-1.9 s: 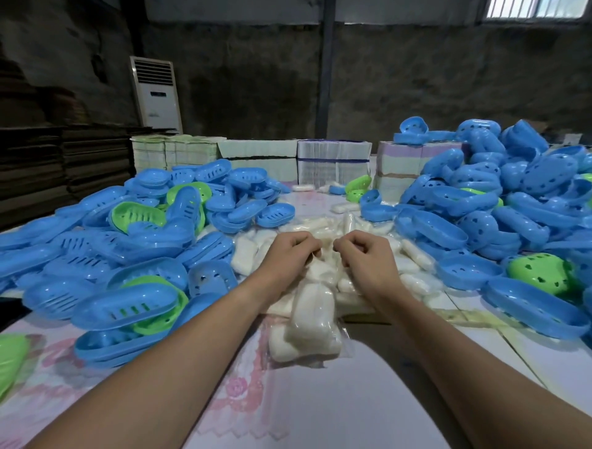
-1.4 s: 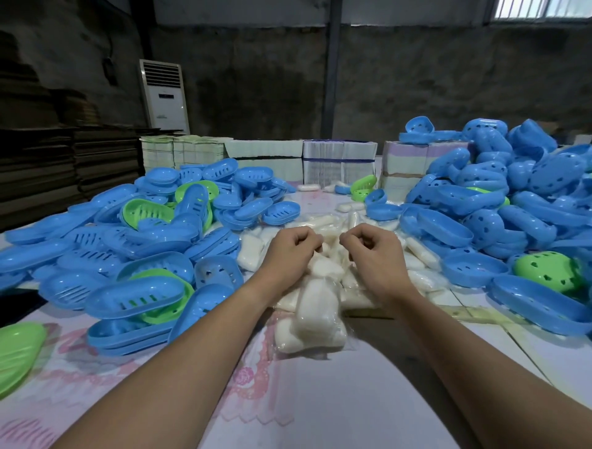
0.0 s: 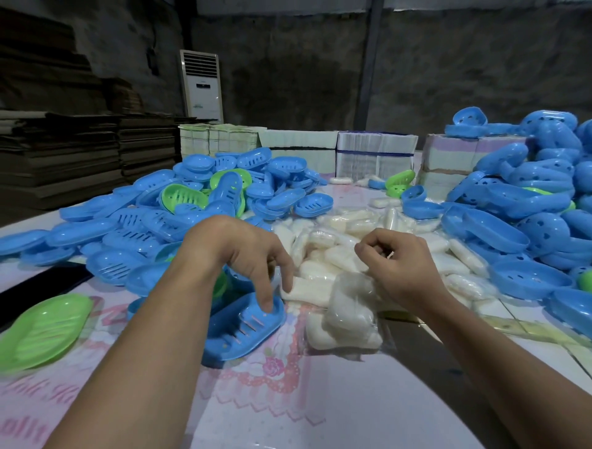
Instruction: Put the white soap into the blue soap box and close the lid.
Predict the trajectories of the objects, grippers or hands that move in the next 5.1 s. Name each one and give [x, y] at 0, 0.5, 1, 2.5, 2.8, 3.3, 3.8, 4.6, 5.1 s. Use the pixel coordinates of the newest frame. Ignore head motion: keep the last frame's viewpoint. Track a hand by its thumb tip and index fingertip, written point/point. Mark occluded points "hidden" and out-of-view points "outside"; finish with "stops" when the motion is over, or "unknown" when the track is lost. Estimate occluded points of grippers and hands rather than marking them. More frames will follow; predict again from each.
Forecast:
blue slotted soap box base: [243, 328] [291, 299] [324, 243] [338, 239] [293, 215] [267, 204] [310, 216] [318, 223] [334, 227]
white wrapped soap bar: hidden hidden [377, 258] [363, 239] [303, 208] [269, 196] [310, 207] [321, 214] [336, 218]
blue perforated soap box lid: [240, 280] [240, 280] [240, 280] [240, 280] [240, 280] [236, 277] [372, 198] [416, 200] [398, 211]
left hand: [271, 312]/[286, 294] [294, 264]/[295, 264] [313, 219]/[313, 214] [351, 225]/[347, 219] [300, 199]/[282, 188] [255, 186]/[248, 185] [308, 228]/[291, 190] [318, 236]/[302, 192] [347, 253]/[344, 196]
right hand: [361, 246]/[363, 260] [368, 244]/[368, 256] [365, 264]/[367, 240] [348, 235]/[348, 224] [337, 243]/[335, 218] [262, 282]/[263, 273] [402, 204]/[392, 189] [429, 195]/[447, 160] [411, 219]/[416, 175]

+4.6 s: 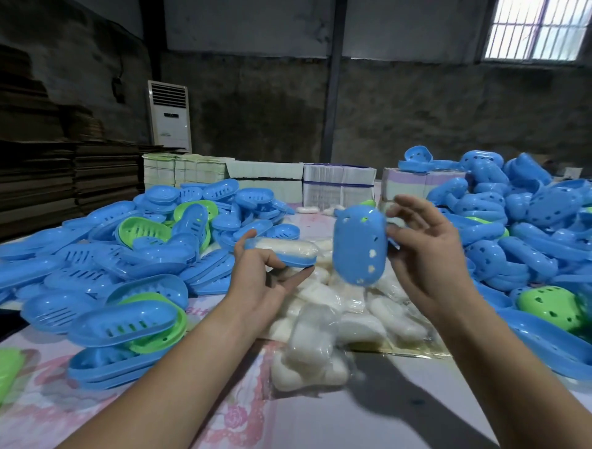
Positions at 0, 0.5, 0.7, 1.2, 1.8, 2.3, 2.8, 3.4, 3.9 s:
blue slotted soap box base: [282, 256] [297, 261] [294, 261] [306, 265] [305, 245] [313, 258] [321, 265] [322, 271] [322, 263]
white wrapped soap bar: [285, 247] [299, 252] [283, 249] [306, 255] hidden hidden hidden hidden hidden
blue perforated soap box lid: [360, 244] [345, 252] [318, 251] [336, 242] [329, 251] [326, 256] [334, 264] [334, 270] [334, 262]
left hand: [282, 269]/[266, 226] [311, 285]/[306, 230] [297, 282]/[293, 226] [305, 269]/[297, 227] [323, 258]/[319, 230] [327, 263]/[323, 227] [332, 262]/[336, 241] [333, 261]/[336, 238] [330, 251]/[325, 223]
right hand: [382, 229]/[394, 199] [369, 251]/[370, 210] [340, 260]/[329, 237] [334, 254]/[344, 228] [329, 259]/[331, 225] [328, 271]/[328, 229] [334, 262]/[329, 229] [332, 264]/[329, 226] [329, 254]/[331, 220]

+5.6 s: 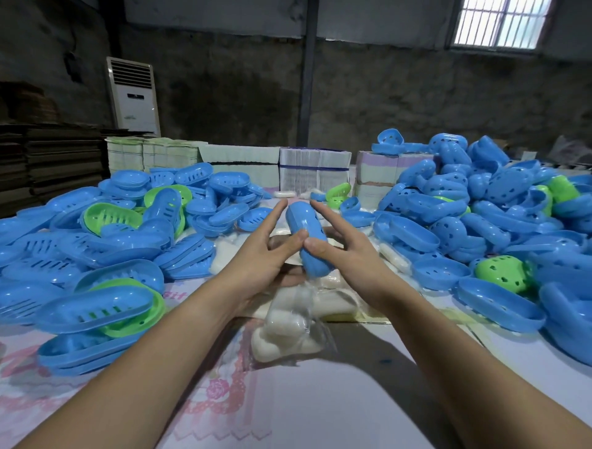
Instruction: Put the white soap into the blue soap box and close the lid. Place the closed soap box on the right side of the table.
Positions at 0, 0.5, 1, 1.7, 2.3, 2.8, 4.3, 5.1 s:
blue slotted soap box base: [300, 241] [525, 250] hidden hidden hidden hidden hidden hidden
blue perforated soap box lid: [311, 238] [533, 243] hidden hidden hidden hidden hidden hidden
blue slotted soap box base: [180, 251] hidden hidden hidden hidden hidden [194, 255] [253, 211]
white wrapped soap bar: [290, 313] [290, 313] [290, 313] [290, 313] [290, 313] [290, 313] [290, 313] [301, 300]
left hand: [307, 232]/[291, 197] [302, 238]/[297, 220] unknown
right hand: [303, 240]/[308, 200] [516, 253]/[522, 223] unknown

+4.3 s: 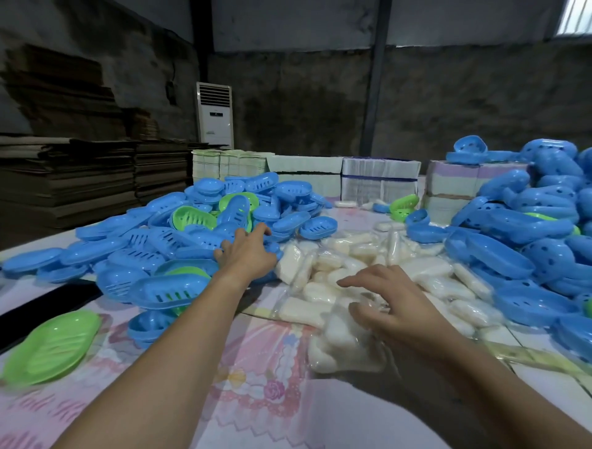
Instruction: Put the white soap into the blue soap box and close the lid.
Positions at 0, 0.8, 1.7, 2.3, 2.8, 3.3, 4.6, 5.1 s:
blue slotted soap box base: [262, 258] [319, 222] [379, 259] [371, 264] [363, 254] [365, 252] [360, 253] [355, 247]
white wrapped soap bar: [344, 326] [363, 315] [411, 244] [373, 251] [368, 243] [370, 241] [364, 241] [361, 235]
blue perforated soap box lid: [499, 256] [499, 256] [499, 256] [499, 256] [499, 256] [471, 254] [404, 249] [390, 251]
left hand: [270, 255]/[267, 237] [336, 230]/[321, 203] [395, 270]/[383, 243] [380, 266]/[379, 247] [374, 254]/[365, 236] [375, 253]/[364, 224] [365, 248]/[367, 230] [378, 258]/[371, 233]
right hand: [348, 306]/[333, 284] [348, 323]/[340, 294] [412, 246]/[423, 228] [389, 254]/[374, 243] [445, 263]/[445, 237] [497, 273]/[485, 253] [402, 250]/[394, 244] [386, 262]/[385, 236]

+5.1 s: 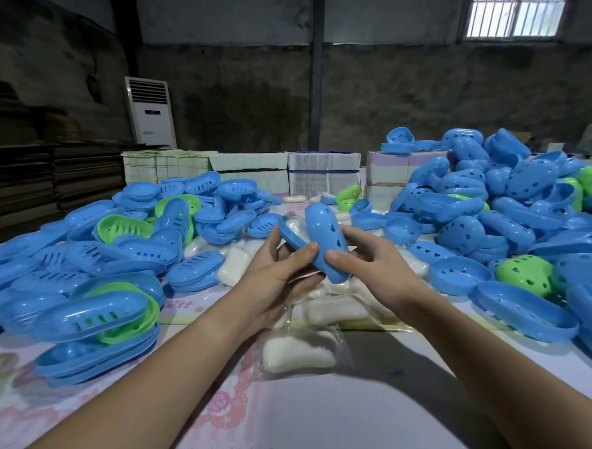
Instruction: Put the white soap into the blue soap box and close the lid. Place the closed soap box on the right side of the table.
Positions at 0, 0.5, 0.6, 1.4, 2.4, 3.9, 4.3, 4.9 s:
blue slotted soap box base: [294, 241] [309, 251] [310, 254] [329, 248] hidden hidden hidden hidden
blue perforated soap box lid: [327, 242] [322, 250] [321, 252] [338, 242] hidden hidden hidden hidden
left hand: [316, 250]/[310, 225] [326, 256]/[315, 222] [325, 256]/[320, 226] [340, 260]/[323, 219] unknown
right hand: [324, 253]/[322, 227] [326, 254]/[328, 219] [325, 259]/[325, 222] [334, 269]/[335, 216] unknown

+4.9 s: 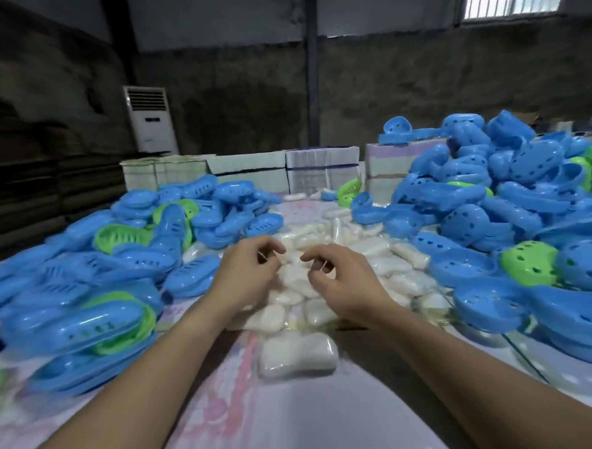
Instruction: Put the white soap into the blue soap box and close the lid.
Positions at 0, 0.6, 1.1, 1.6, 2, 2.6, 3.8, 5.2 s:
blue slotted soap box base: [192, 274] [202, 262] [221, 209] [266, 227] [304, 238] [294, 240] [305, 250] [288, 238]
white wrapped soap bar: [300, 280] [300, 280] [306, 281] [320, 244] [320, 220] [299, 228] [308, 239] [292, 228]
blue perforated soap box lid: [464, 268] [464, 268] [464, 268] [464, 268] [464, 268] [464, 268] [479, 267] [326, 229]
left hand: [274, 258]/[286, 254] [213, 267]/[197, 248] [235, 221]/[205, 190] [275, 229]/[252, 207] [316, 244]/[290, 208] [306, 250]/[288, 208] [303, 251]/[303, 226] [293, 239]/[285, 214]
right hand: [312, 273]/[298, 260] [313, 281]/[302, 261] [297, 289]/[302, 260] [336, 241]/[329, 222] [335, 222]/[330, 201] [321, 245]/[311, 228] [401, 253]/[400, 234] [351, 257]/[336, 216]

